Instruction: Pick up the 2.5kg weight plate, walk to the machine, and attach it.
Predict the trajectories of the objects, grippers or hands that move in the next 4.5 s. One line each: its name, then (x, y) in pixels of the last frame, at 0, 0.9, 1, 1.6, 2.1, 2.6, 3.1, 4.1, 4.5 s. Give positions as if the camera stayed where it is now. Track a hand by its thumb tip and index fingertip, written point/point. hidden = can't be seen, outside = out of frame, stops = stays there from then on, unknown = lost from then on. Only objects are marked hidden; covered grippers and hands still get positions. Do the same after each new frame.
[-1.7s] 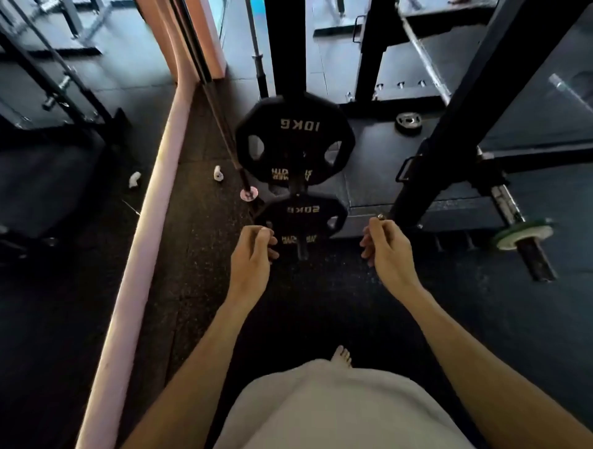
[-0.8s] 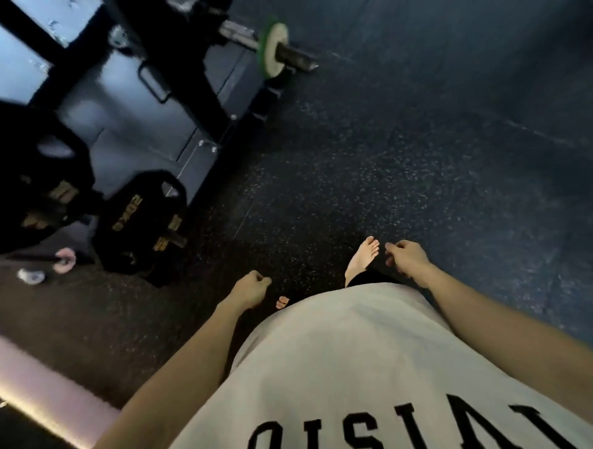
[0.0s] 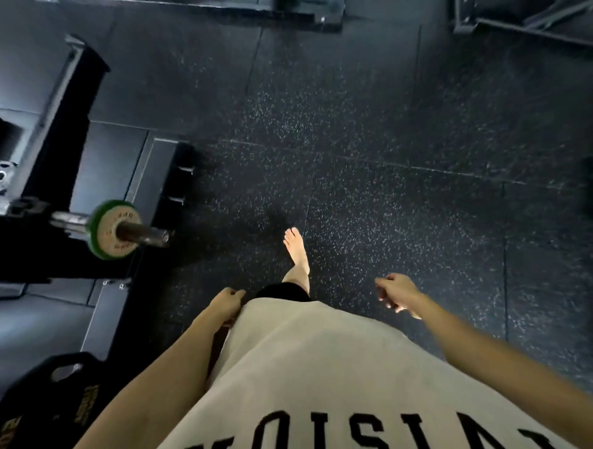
left hand: (243, 288)/(238, 296) (263, 60)/(260, 74) (261, 50)/(261, 64) outside outside outside outside outside outside
right hand: (377, 280)/(379, 290) (368, 39)/(371, 43) (359, 16)/(362, 21) outside outside outside outside outside outside

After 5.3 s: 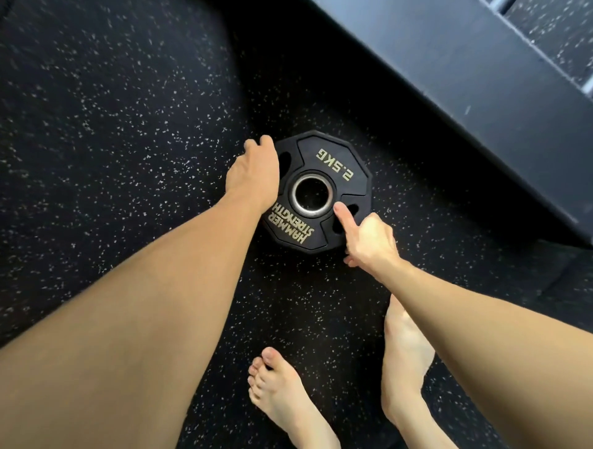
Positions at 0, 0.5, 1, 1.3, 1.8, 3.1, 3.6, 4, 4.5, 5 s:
black 2.5kg weight plate: (312, 193) (297, 225) hidden hidden hidden hidden hidden hidden hidden hidden
left hand: (265, 176)/(262, 151) (242, 232)/(242, 207) unknown
right hand: (275, 340)/(277, 363) (352, 217)/(365, 225) unknown

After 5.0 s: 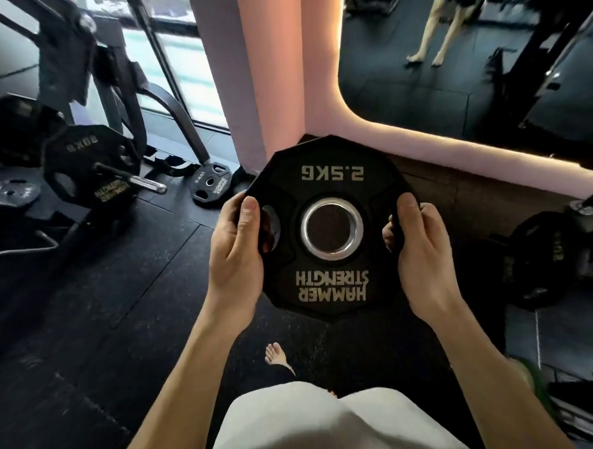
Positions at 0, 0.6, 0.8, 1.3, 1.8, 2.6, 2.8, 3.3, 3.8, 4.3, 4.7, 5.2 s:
black 2.5kg weight plate: (331, 229) (325, 67) (349, 50) (433, 15) (546, 4) outside outside hidden hidden hidden hidden hidden
left hand: (252, 189)/(272, 193) (283, 30)/(294, 38) (316, 8)/(324, 14) outside outside outside outside unknown
right hand: (401, 187)/(390, 215) (368, 43)/(358, 60) (390, 23)/(380, 39) outside/(460, 0) outside outside outside unknown

